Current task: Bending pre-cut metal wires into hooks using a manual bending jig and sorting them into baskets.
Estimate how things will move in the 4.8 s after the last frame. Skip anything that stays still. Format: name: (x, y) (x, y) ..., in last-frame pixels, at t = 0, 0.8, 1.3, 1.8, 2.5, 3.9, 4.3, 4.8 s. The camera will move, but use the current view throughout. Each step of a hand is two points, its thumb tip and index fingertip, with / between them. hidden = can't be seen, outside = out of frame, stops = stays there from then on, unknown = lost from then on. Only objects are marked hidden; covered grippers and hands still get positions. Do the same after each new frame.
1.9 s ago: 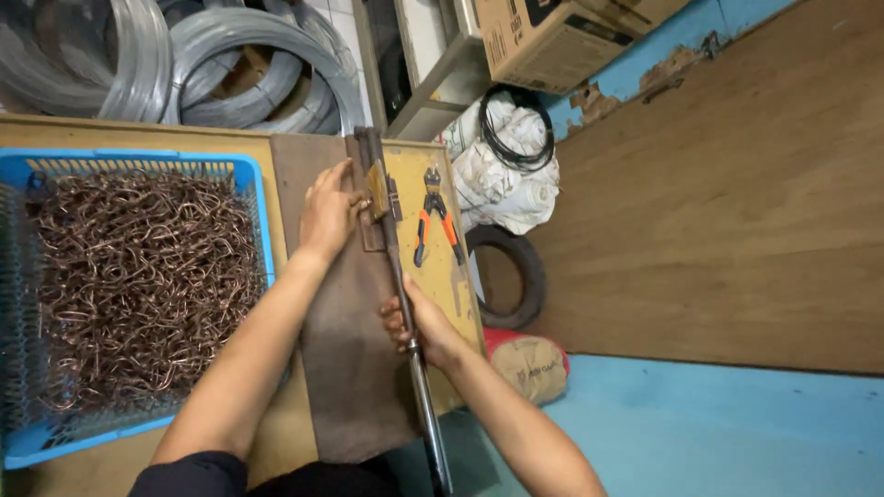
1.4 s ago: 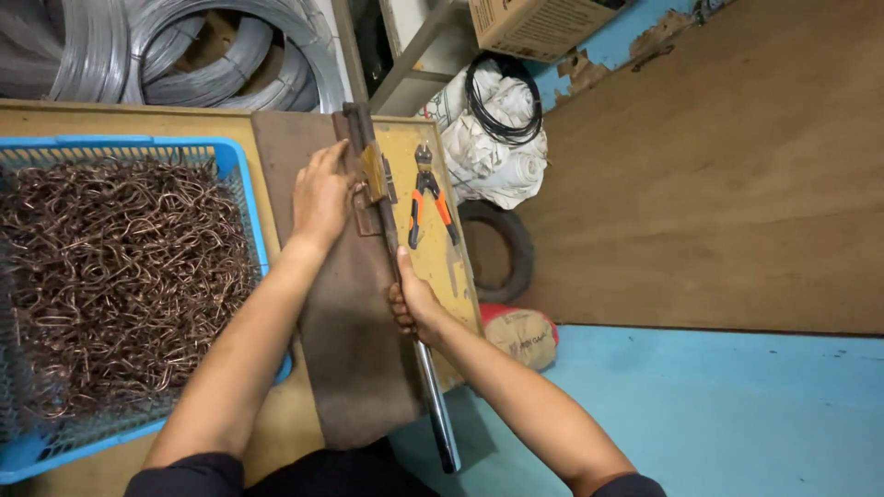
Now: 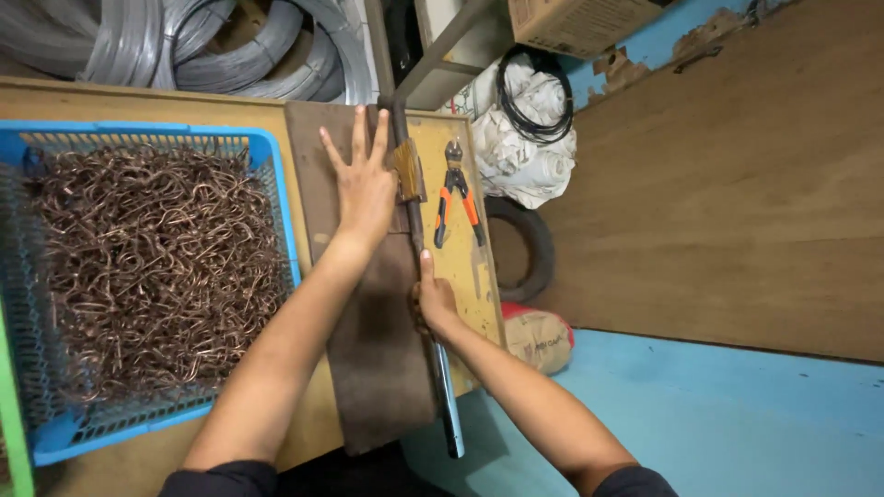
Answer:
short copper-coloured wire piece: hidden hidden hidden hidden (391, 184) (363, 241) (286, 361) hidden
left hand: (390, 180)/(394, 176) (390, 187)/(389, 182) (395, 187)/(385, 175) (385, 184)/(386, 177) (393, 186)/(385, 181) (349, 250)/(347, 242) (265, 371)/(268, 364) (199, 384)/(189, 367)
right hand: (423, 255)/(409, 300) (423, 253)/(408, 308) (425, 255)/(411, 304) (425, 254)/(411, 303) (411, 281)/(423, 284) (409, 282)/(424, 285) (304, 363)/(301, 330) (246, 376)/(255, 349)

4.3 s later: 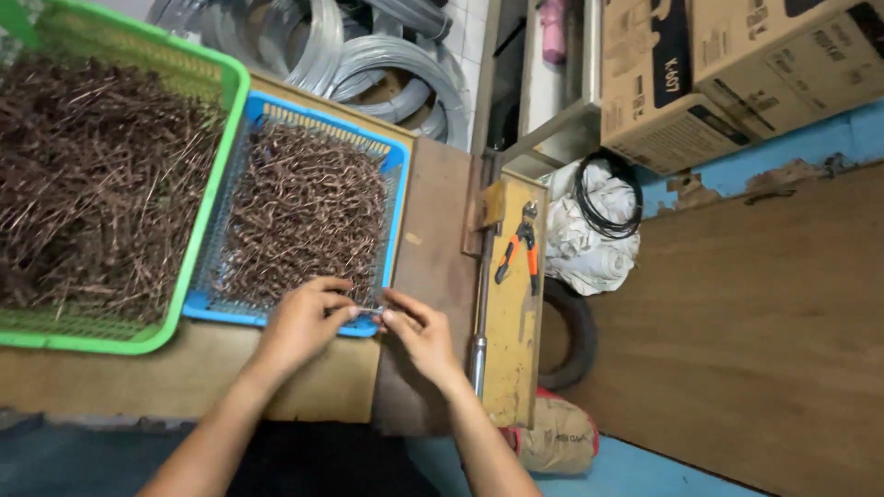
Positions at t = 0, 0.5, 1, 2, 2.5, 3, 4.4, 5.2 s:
steel bending jig lever with chrome handle: (481, 318) (481, 318) (481, 318) (481, 318) (481, 318) (482, 321) (516, 313) (495, 319)
short copper-coloured wire piece: hidden hidden hidden (185, 241) (355, 239) (471, 205) (480, 216) (487, 214)
left hand: (352, 311)/(355, 308) (312, 295)/(311, 281) (215, 296)/(226, 283) (151, 257)/(148, 240) (331, 244)/(332, 238) (449, 208)/(450, 207) (475, 219)/(473, 220) (505, 177)/(504, 178)
right hand: (383, 316)/(387, 292) (341, 306)/(356, 287) (304, 273)/(310, 269) (210, 231)/(213, 234) (376, 236)/(373, 244) (473, 313)/(483, 315) (507, 306)/(515, 316) (486, 312)/(496, 323)

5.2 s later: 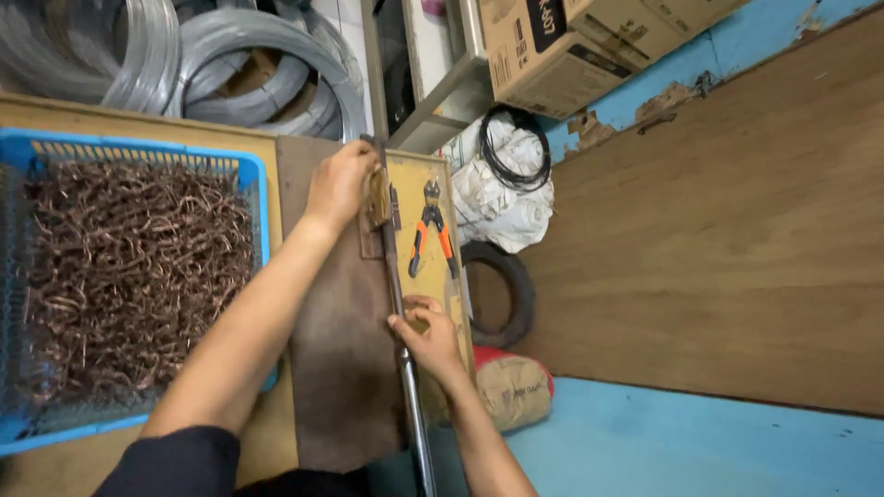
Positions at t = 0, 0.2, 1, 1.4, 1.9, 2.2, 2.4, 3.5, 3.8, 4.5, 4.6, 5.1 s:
steel bending jig lever with chrome handle: (401, 326) (399, 325) (399, 325) (402, 323) (400, 321) (400, 321) (398, 315) (400, 322) (400, 319) (398, 325) (402, 324) (434, 284)
short copper-coloured wire piece: (370, 210) (372, 209) (366, 207) (367, 206) hidden hidden hidden hidden hidden (369, 217) (368, 218) (374, 230)
left hand: (376, 167)/(377, 167) (366, 206)/(360, 201) (362, 214)/(365, 211) (363, 211)/(366, 209) (367, 207)/(367, 198) (371, 203)/(371, 191) (371, 205)/(370, 199) (374, 208)/(371, 208) (372, 204)/(373, 206) (370, 216)/(368, 211) (371, 216)/(371, 209) (364, 231)/(368, 224)
right hand: (390, 320)/(405, 328) (388, 319)/(402, 327) (396, 304)/(377, 327) (406, 270)/(396, 322) (395, 278)/(384, 324) (395, 283)/(382, 329) (393, 278)/(379, 328) (395, 281)/(381, 330) (396, 277)/(382, 325) (388, 312)/(404, 315) (391, 312)/(408, 315) (419, 270)/(428, 272)

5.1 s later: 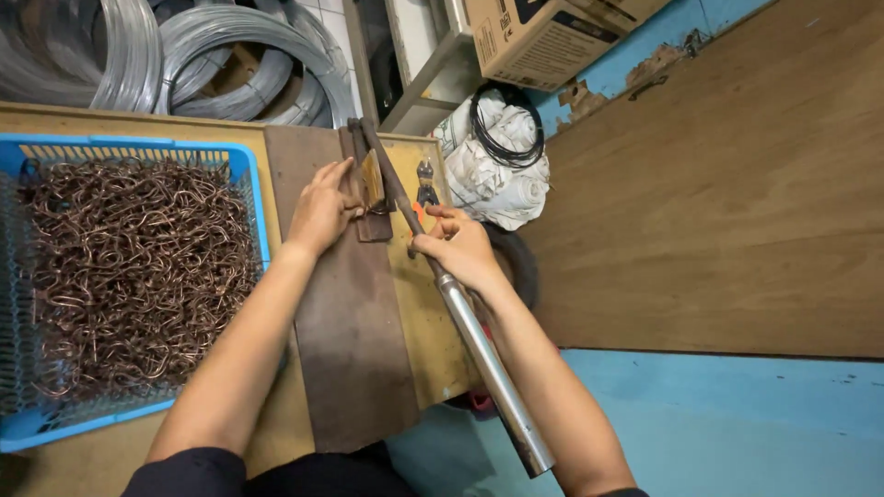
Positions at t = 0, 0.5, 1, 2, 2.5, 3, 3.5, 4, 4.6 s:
steel bending jig lever with chrome handle: (431, 257) (417, 291) (396, 303) (374, 298) (374, 298) (374, 298) (374, 298) (374, 298) (402, 305)
short copper-coloured wire piece: (369, 211) (367, 231) (308, 293) hidden hidden hidden hidden hidden hidden
short copper-coloured wire piece: hidden hidden hidden hidden hidden hidden (44, 264) (291, 239) (334, 199)
left hand: (359, 213)/(363, 206) (353, 236)/(352, 233) (300, 300)/(305, 293) (54, 254)/(58, 244) outside outside outside (254, 255)/(256, 250) (317, 207)/(318, 209)
right hand: (415, 244)/(424, 246) (398, 277)/(418, 264) (381, 289)/(400, 284) (71, 214)/(43, 216) outside outside (73, 245)/(84, 245) (316, 226)/(322, 227) (393, 299)/(401, 310)

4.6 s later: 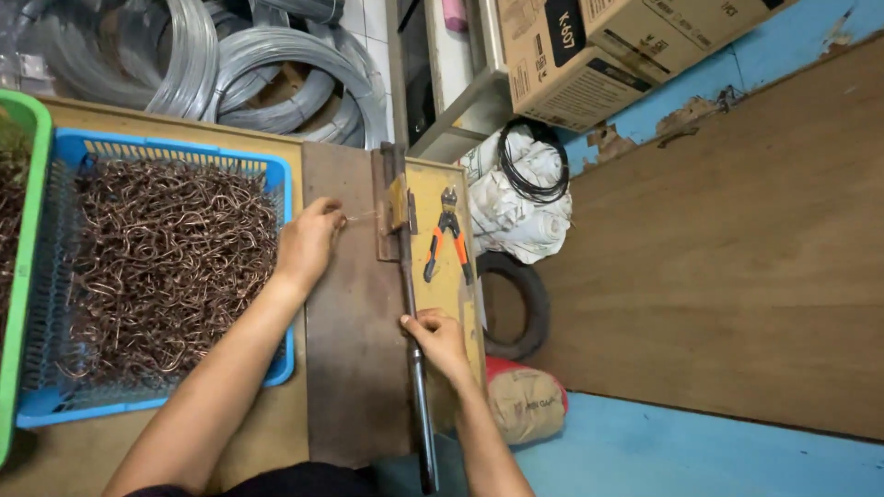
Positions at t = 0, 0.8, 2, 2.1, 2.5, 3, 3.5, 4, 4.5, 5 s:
steel bending jig lever with chrome handle: (413, 327) (433, 316) (416, 324) (416, 324) (415, 315) (412, 315) (413, 315) (412, 317) (413, 317) (417, 324)
short copper-coloured wire piece: (359, 217) (381, 219) (390, 213) (389, 215) (390, 211) hidden hidden hidden hidden (386, 218)
left hand: (343, 222)/(343, 224) (371, 226)/(371, 219) (383, 208)/(385, 213) (383, 210)/(385, 214) (389, 214)/(386, 211) (394, 213)/(392, 207) (396, 216)/(393, 210) (387, 215)/(389, 209) stops
right hand: (405, 320)/(411, 332) (424, 310)/(426, 319) (420, 277)/(389, 315) (419, 268)/(399, 313) (412, 268)/(397, 318) (405, 275)/(393, 322) (409, 273)/(394, 321) (409, 279)/(396, 324) (409, 274)/(398, 317) (406, 305)/(417, 307)

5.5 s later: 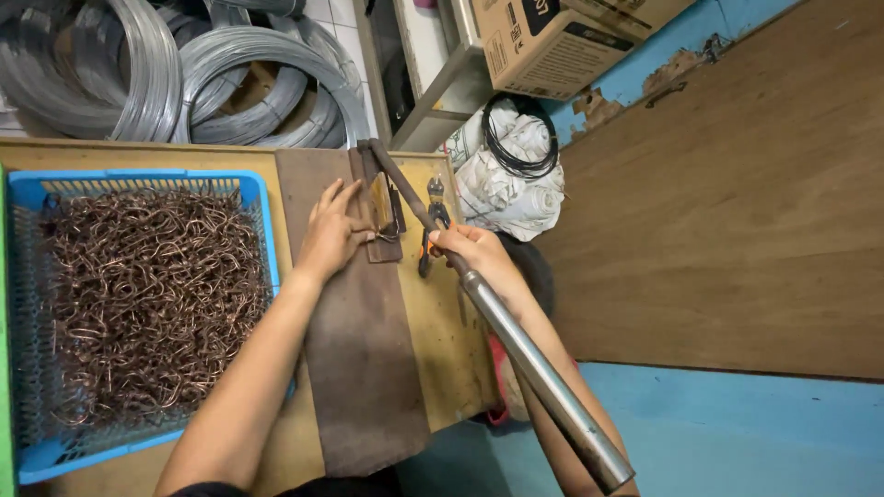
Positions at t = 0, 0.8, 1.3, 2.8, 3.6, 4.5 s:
steel bending jig lever with chrome handle: (453, 255) (407, 325) (404, 328) (404, 328) (404, 328) (411, 339)
short copper-coloured wire piece: (384, 236) (314, 300) (172, 386) hidden hidden hidden
short copper-coloured wire piece: hidden hidden hidden hidden (300, 356) (350, 270)
left hand: (372, 238)/(372, 231) (306, 306)/(307, 299) (162, 394)/(163, 384) outside (163, 404)/(146, 385) (330, 279)/(336, 270)
right hand: (435, 236)/(443, 250) (398, 309)/(409, 303) (188, 388)/(173, 376) outside (316, 344)/(312, 347) (401, 353)/(419, 343)

